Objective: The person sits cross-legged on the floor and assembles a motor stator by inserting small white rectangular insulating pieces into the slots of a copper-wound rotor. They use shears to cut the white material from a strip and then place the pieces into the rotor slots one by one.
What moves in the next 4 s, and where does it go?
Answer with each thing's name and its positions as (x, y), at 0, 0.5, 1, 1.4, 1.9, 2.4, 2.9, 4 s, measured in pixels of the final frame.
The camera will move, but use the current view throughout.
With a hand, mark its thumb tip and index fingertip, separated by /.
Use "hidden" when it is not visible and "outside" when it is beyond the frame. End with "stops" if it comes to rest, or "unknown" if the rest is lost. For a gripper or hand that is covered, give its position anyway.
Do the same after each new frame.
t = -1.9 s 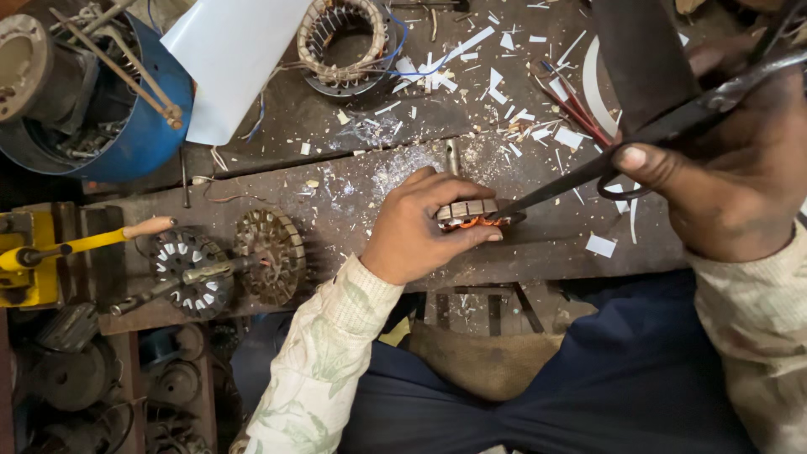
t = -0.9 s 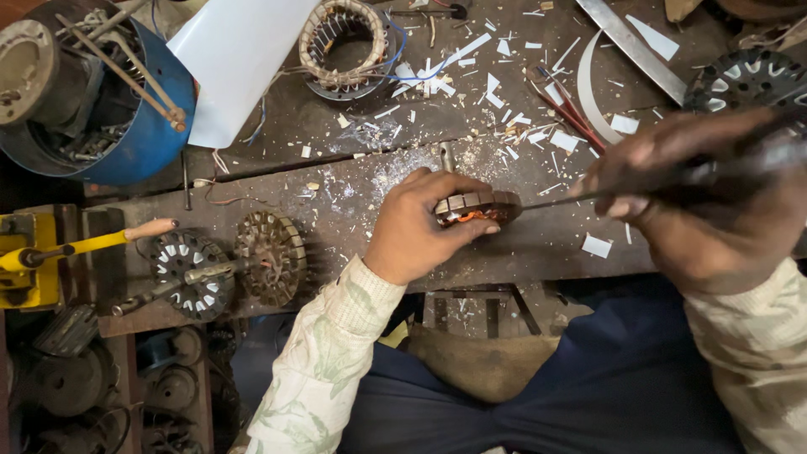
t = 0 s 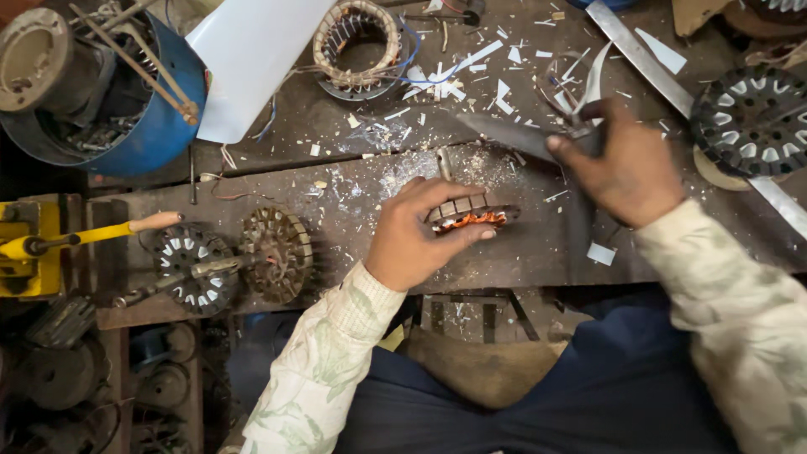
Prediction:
large metal shears: (577, 154) (540, 146) (540, 146) (540, 146) (540, 146) (540, 146) (540, 146) (640, 138)
copper-wound rotor: (472, 216) (469, 201) (468, 194) (468, 193) (465, 192) (458, 204) stops
left hand: (488, 236)/(478, 193) (459, 214)/(461, 179) (456, 211)/(456, 174) (458, 207)/(454, 172) (460, 208)/(457, 172) (456, 202)/(433, 170) (444, 201)/(428, 182) (467, 240)/(429, 217)
right hand: (556, 142)/(596, 114) (483, 218)/(497, 203) (477, 210)/(475, 192) (474, 205)/(477, 188) (488, 200)/(480, 183) (481, 199)/(469, 180) (474, 200)/(460, 178) (672, 179)/(676, 131)

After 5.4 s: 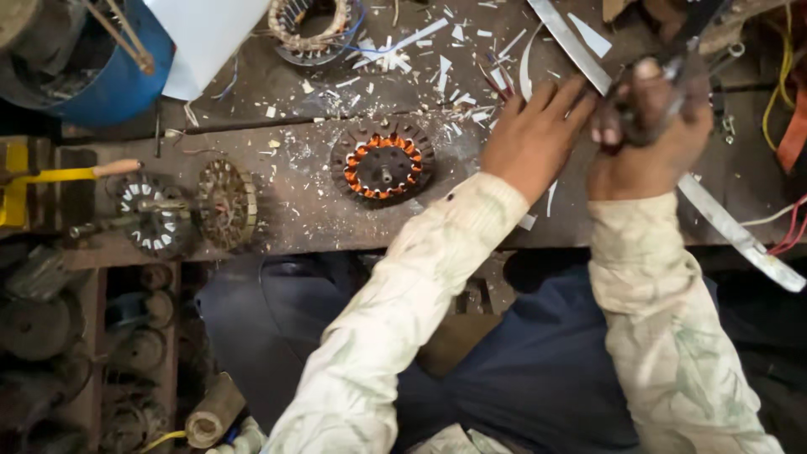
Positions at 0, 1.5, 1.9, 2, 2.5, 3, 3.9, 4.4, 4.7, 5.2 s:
large metal shears: (668, 69) (489, 226) stops
wide white insulating strip: (525, 66) (472, 108) (475, 109) (476, 114) (354, 155) stops
left hand: (563, 132)/(585, 96) (452, 143)/(444, 117) (458, 144)/(457, 124) (457, 142)/(456, 123) (444, 140)/(428, 97) (439, 143)/(439, 127) (430, 139)/(424, 109) (427, 140)/(427, 116) (429, 141)/(426, 124) (428, 141)/(428, 126)
right hand: (642, 74)/(672, 37) (465, 285)/(466, 235) (468, 277)/(473, 239) (468, 274)/(471, 239) (471, 282)/(470, 237) (472, 281)/(473, 236) (475, 285)/(473, 236) (474, 287)/(470, 237) (474, 285)/(470, 236) (472, 278)/(470, 234)

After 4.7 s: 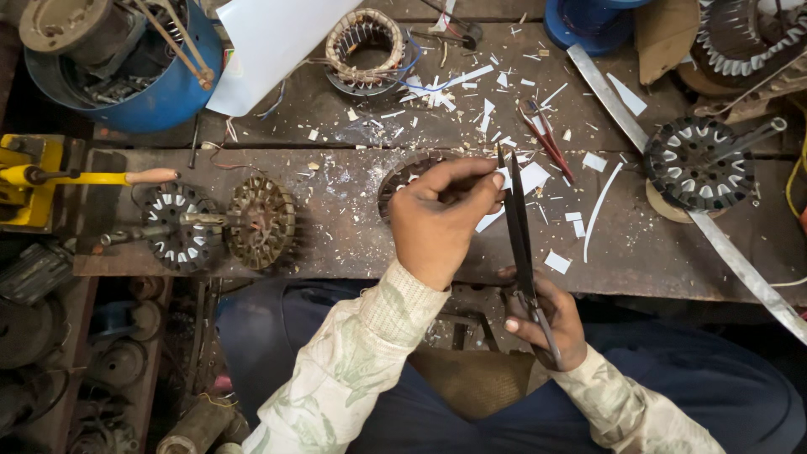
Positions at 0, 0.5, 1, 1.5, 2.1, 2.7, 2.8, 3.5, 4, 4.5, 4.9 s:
large metal shears: (525, 275) (524, 272) (531, 269) (523, 272) (523, 269) (525, 271) (522, 273) (520, 268) (521, 270) (552, 244) (535, 196)
small white insulating piece: (504, 178) (505, 176) (501, 178) (499, 179) (497, 178) (486, 176) (488, 175) (491, 177) (491, 176) (464, 168) (381, 157)
left hand: (494, 182)/(491, 166) (494, 183)/(492, 168) (492, 185)/(495, 166) (495, 188)/(487, 168) (493, 189)/(489, 175) (483, 181)/(496, 161) (484, 184)/(490, 158) (484, 186)/(485, 168) (483, 184)/(483, 166) (463, 177)/(454, 140) (377, 165)/(366, 138)
right hand: (505, 326)/(502, 276) (502, 319)/(502, 274) (509, 320)/(506, 269) (505, 326)/(500, 272) (505, 320)/(501, 270) (505, 323)/(503, 271) (502, 325)/(501, 271) (498, 321)/(497, 272) (500, 321)/(498, 272) (519, 290)/(531, 242) (531, 225)/(553, 190)

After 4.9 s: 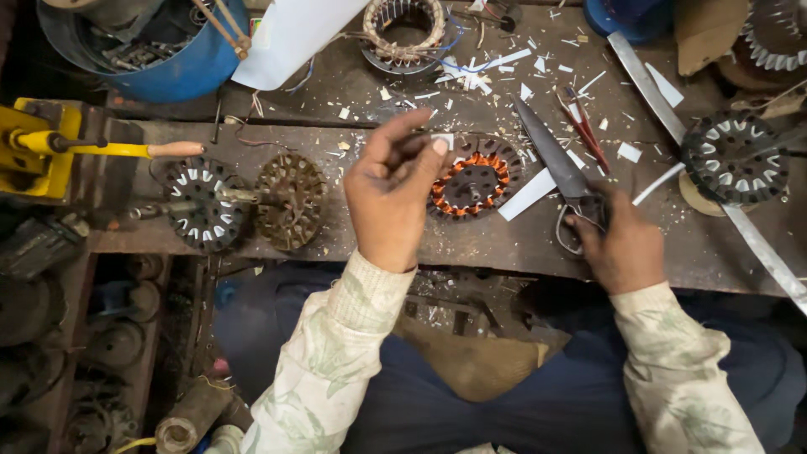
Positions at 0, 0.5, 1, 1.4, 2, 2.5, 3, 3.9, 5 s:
large metal shears: (575, 189) (555, 173) stops
small white insulating piece: (443, 141) (505, 211) (507, 254) (482, 242) (519, 264) (528, 255) (506, 253) (483, 158) (489, 193)
left hand: (438, 150)/(427, 120) (497, 212)/(497, 191) (496, 260)/(501, 247) (474, 245)/(475, 240) (505, 259)/(509, 254) (520, 258)/(519, 247) (496, 247)/(495, 245) (467, 172)/(458, 153) (458, 216)/(473, 193)
right hand: (570, 218)/(596, 184) (525, 232)/(523, 199) (512, 261)/(519, 249) (491, 253)/(496, 228) (524, 275)/(526, 258) (537, 270)/(541, 252) (517, 266)/(521, 242) (497, 168)/(500, 150) (499, 214)/(498, 189)

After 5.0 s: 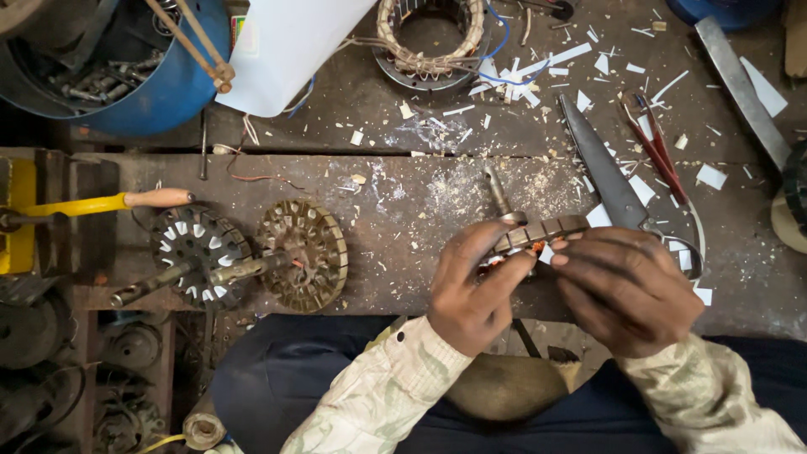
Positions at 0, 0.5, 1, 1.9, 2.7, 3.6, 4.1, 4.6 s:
copper-wound rotor: (532, 240) (542, 246) (548, 250) (539, 250) (542, 260) (528, 288) (516, 260) (516, 240)
left hand: (501, 271)/(525, 256) (528, 272)/(536, 264) (532, 276)/(544, 270) (535, 269)/(529, 222) (531, 279)/(535, 243) (535, 325)/(548, 278) (529, 294)/(537, 243) (520, 278)/(518, 228)
right hand: (555, 278)/(560, 255) (566, 282)/(569, 260) (565, 286)/(568, 261) (558, 271)/(570, 226) (552, 275)/(570, 243) (544, 303)/(581, 270) (551, 278)/(546, 270) (551, 277)/(560, 261)

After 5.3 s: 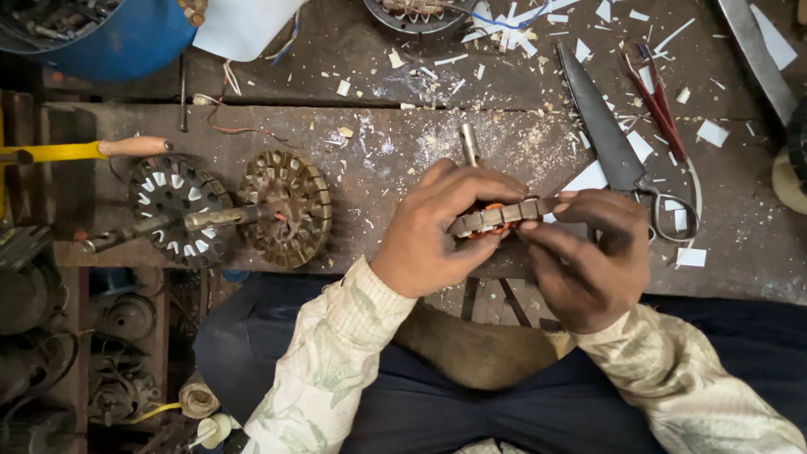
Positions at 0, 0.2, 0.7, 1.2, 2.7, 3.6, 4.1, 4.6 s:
large metal shears: (624, 172) (624, 172) (624, 172) (624, 172) (677, 156) outside (604, 291) (609, 277)
copper-wound rotor: (502, 217) (504, 216) (508, 211) (503, 199) (481, 189) stops
wide white insulating strip: (591, 178) (591, 178) (591, 178) (591, 178) (605, 171) (585, 185) (728, 159) (764, 177)
left hand: (496, 236)/(512, 195) (501, 235)/(516, 198) (498, 219)/(492, 193) (487, 214)/(490, 198) (568, 284)/(574, 222) (569, 208)/(569, 194) (601, 185)/(593, 157) (620, 200)/(612, 180)
right hand: (532, 241)/(533, 228) (535, 235)/(537, 225) (537, 230)/(534, 216) (527, 224)/(521, 206) (676, 213)/(717, 169) (801, 305)/(761, 275) (598, 360)/(576, 278) (581, 343)/(581, 275)

